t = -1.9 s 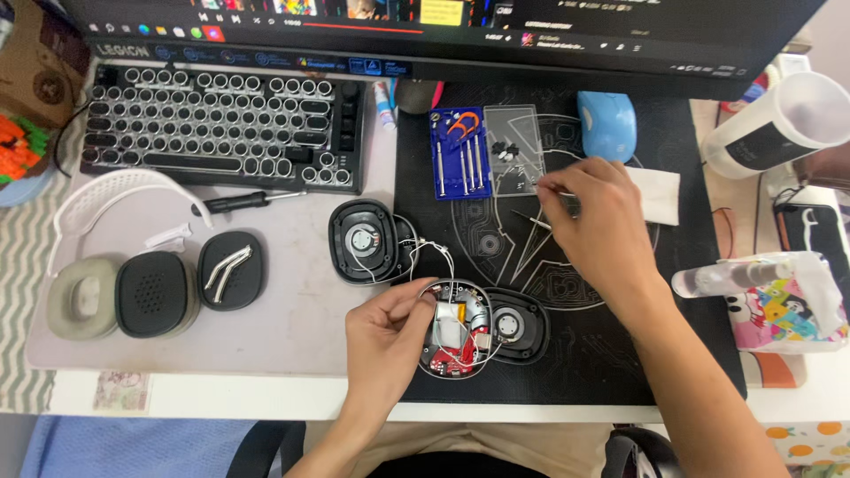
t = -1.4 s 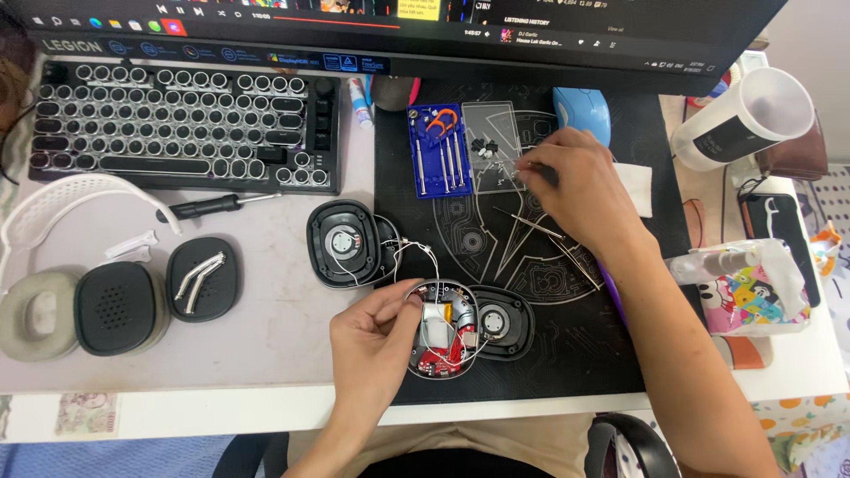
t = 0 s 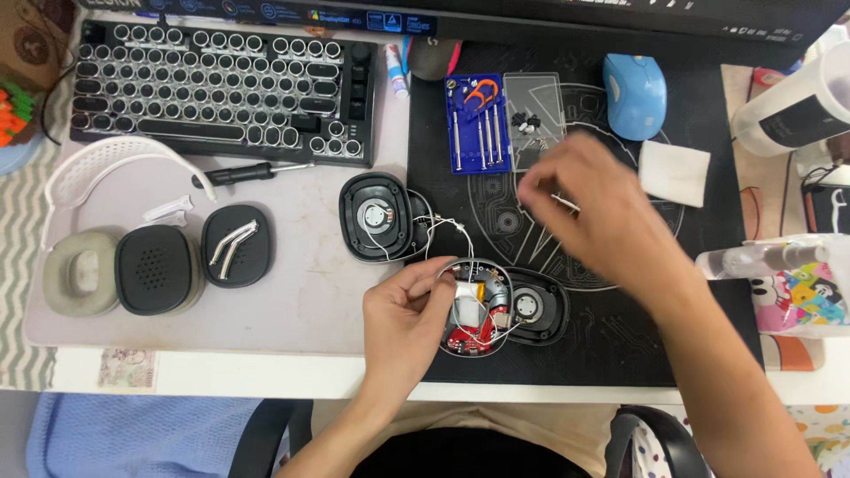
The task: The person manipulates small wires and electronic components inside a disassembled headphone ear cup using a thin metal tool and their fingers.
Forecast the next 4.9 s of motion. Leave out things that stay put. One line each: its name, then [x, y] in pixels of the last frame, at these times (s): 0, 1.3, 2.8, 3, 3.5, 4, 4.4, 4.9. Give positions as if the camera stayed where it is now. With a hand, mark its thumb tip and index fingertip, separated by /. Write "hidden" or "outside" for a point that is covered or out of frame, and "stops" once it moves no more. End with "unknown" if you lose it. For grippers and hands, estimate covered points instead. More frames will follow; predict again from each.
thin silver precision screwdriver: [564, 202] hidden [648, 385] [633, 377] [619, 371] [572, 371] [565, 233] [582, 200]
black speaker plate with silver driver: [530, 307] [558, 305] [571, 307] stops
left hand: [450, 278]/[458, 261] [460, 289]/[458, 265] [506, 352]/[513, 348] [505, 354]/[515, 354] [509, 355]/[515, 354] [492, 343]/[496, 343] [450, 316]/[460, 315] [440, 307]/[448, 306]
right hand: [522, 194]/[529, 187] [557, 315]/[559, 309] [627, 394]/[570, 377] [607, 384]/[560, 371] [589, 374]/[553, 362] [525, 369]/[531, 359] [545, 230]/[545, 220] [575, 202]/[583, 200]

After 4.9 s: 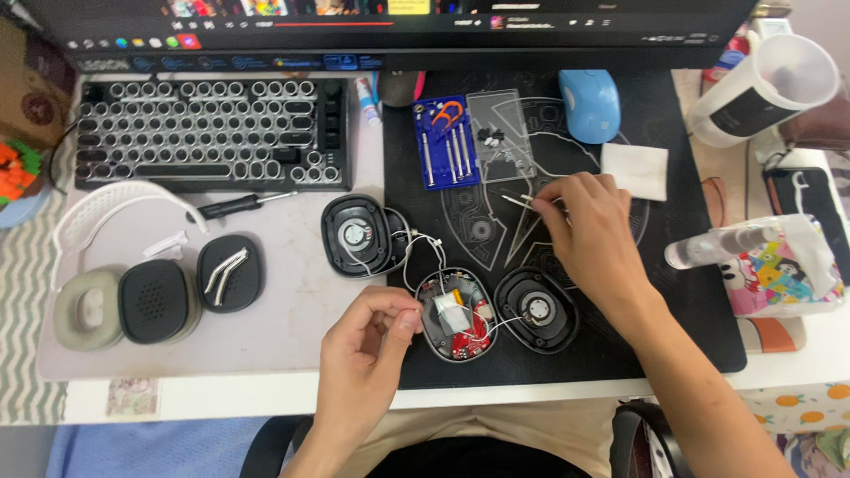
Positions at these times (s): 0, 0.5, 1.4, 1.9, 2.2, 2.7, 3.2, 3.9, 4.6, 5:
thin silver precision screwdriver: [542, 203] [457, 324] [495, 303] [524, 279] [557, 248] [480, 308] [491, 295] [470, 316] [454, 322] [452, 318]
left hand: [410, 313]/[417, 311] [418, 322]/[426, 321] [464, 307]/[472, 293] [461, 289]/[470, 268] [428, 285]/[431, 274] [463, 394]/[416, 306] [470, 367]/[419, 285] stops
right hand: [536, 206]/[543, 203] [476, 330]/[483, 323] [512, 303]/[506, 303] [530, 280]/[522, 280] [561, 263]/[550, 252] [472, 301]/[457, 294] [482, 286]/[470, 279] [477, 292]/[463, 294] [465, 287]/[470, 301] [468, 291]/[470, 300]

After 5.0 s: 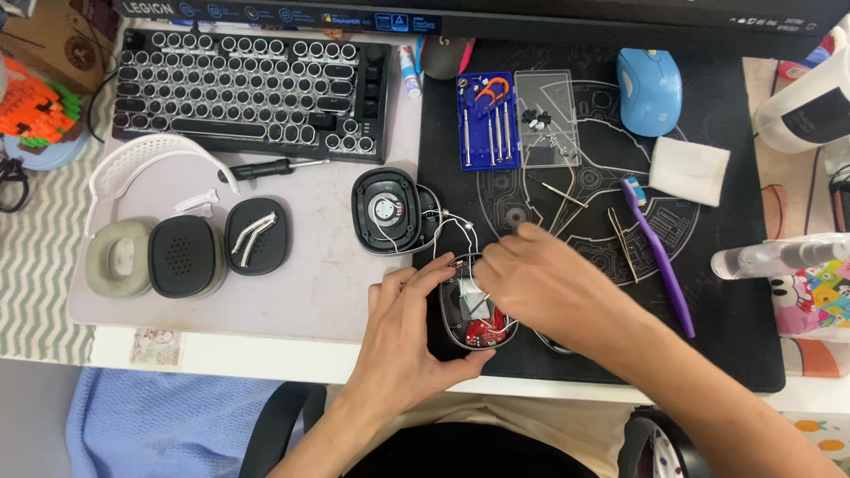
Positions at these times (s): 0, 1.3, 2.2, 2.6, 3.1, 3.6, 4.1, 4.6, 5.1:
thin silver precision screwdriver: [479, 303] [473, 294] [467, 290] [466, 286] [476, 294] [489, 304] stops
left hand: [488, 356]/[450, 269] [487, 352]/[445, 297] [486, 345]/[446, 269] [486, 344]/[448, 272] [487, 342]/[446, 265] [492, 337]/[454, 262] [490, 332]/[456, 258] [494, 336]/[458, 259] [493, 333]/[456, 270]
right hand: [498, 276]/[499, 286] [463, 270]/[464, 263] [470, 264]/[470, 266] [457, 264]/[464, 266] [471, 268]/[461, 257] [498, 278]/[467, 254] [484, 276]/[467, 253] stops

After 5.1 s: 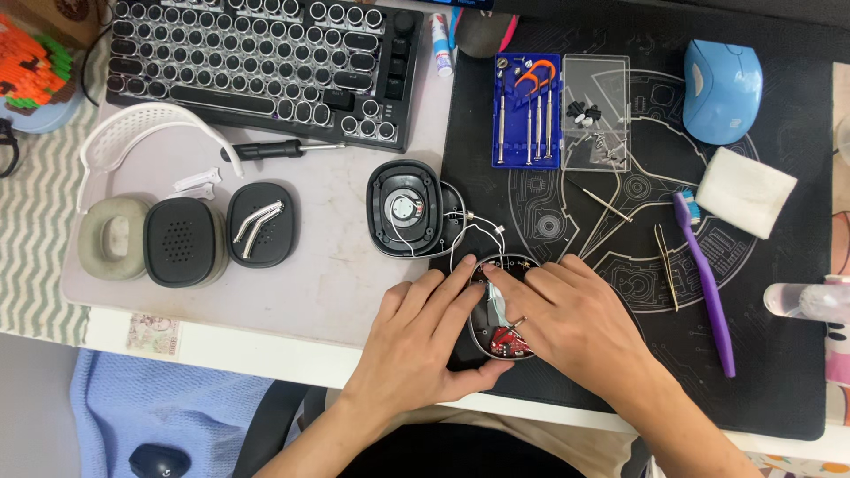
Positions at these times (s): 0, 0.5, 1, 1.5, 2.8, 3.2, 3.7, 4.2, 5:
thin silver precision screwdriver: [515, 323] [514, 327] [516, 325] [521, 321] [728, 266] [670, 282] [677, 403] [713, 255] [779, 312]
metal tweezers: [667, 267] [667, 267] [667, 267] [667, 267] [667, 267] [658, 257] [599, 345] [545, 260] [557, 246]
left hand: [514, 359]/[479, 285] [511, 358]/[474, 289] [513, 358]/[478, 284] [513, 360]/[479, 277] [500, 354]/[471, 294] [482, 343]/[481, 341] [577, 372]/[584, 349] [534, 262]/[535, 260] [552, 247]/[550, 250]
right hand: [509, 291]/[490, 266] [508, 301]/[486, 276] [517, 295]/[489, 272] [521, 297]/[488, 273] [722, 227]/[712, 219] [661, 271]/[669, 274] [600, 358]/[582, 351] [713, 271]/[706, 249] [749, 280]/[730, 266]

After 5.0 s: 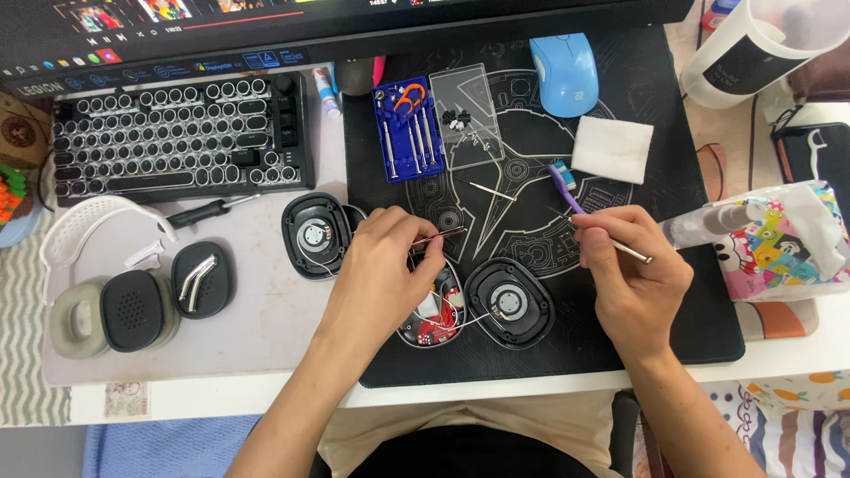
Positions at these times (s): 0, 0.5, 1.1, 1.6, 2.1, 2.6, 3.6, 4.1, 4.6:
thin silver precision screwdriver: [619, 246] [618, 245] [614, 243] [614, 242] [616, 243] [615, 242] [591, 240] stops
left hand: [435, 238]/[436, 241] [437, 241]/[437, 244] [431, 235]/[434, 234] [427, 218]/[433, 219] [440, 212]/[448, 215] [443, 217]/[449, 219] [431, 239]/[431, 239] [438, 240]/[435, 242] [441, 241]/[439, 245]
right hand: [589, 225]/[574, 217] [587, 226]/[573, 219] [588, 226]/[571, 218] [584, 224]/[571, 217] [586, 226]/[573, 216] [587, 224]/[573, 214] [568, 229]/[549, 226] stops

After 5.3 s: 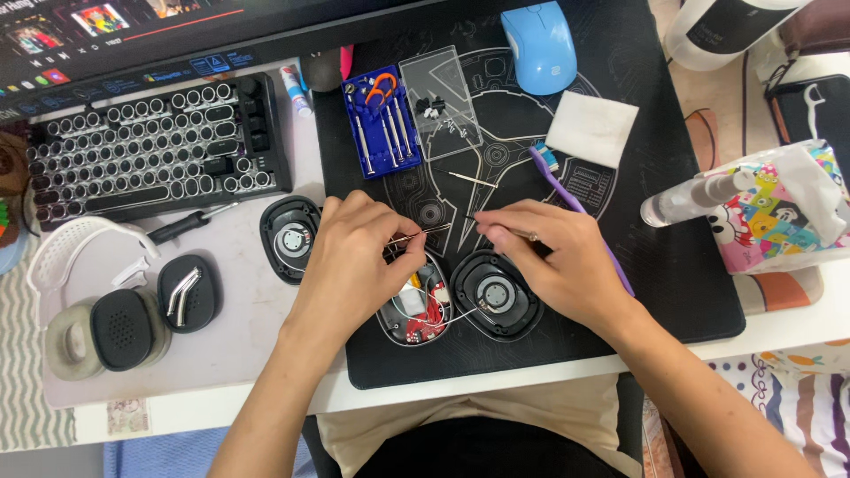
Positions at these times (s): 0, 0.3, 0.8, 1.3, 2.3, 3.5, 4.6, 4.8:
thin silver precision screwdriver: [505, 227] [494, 231] [491, 232] [493, 237] stops
right hand: [491, 223]/[474, 216] [479, 229]/[463, 224] [480, 229]/[460, 227] [478, 233]/[460, 230] stops

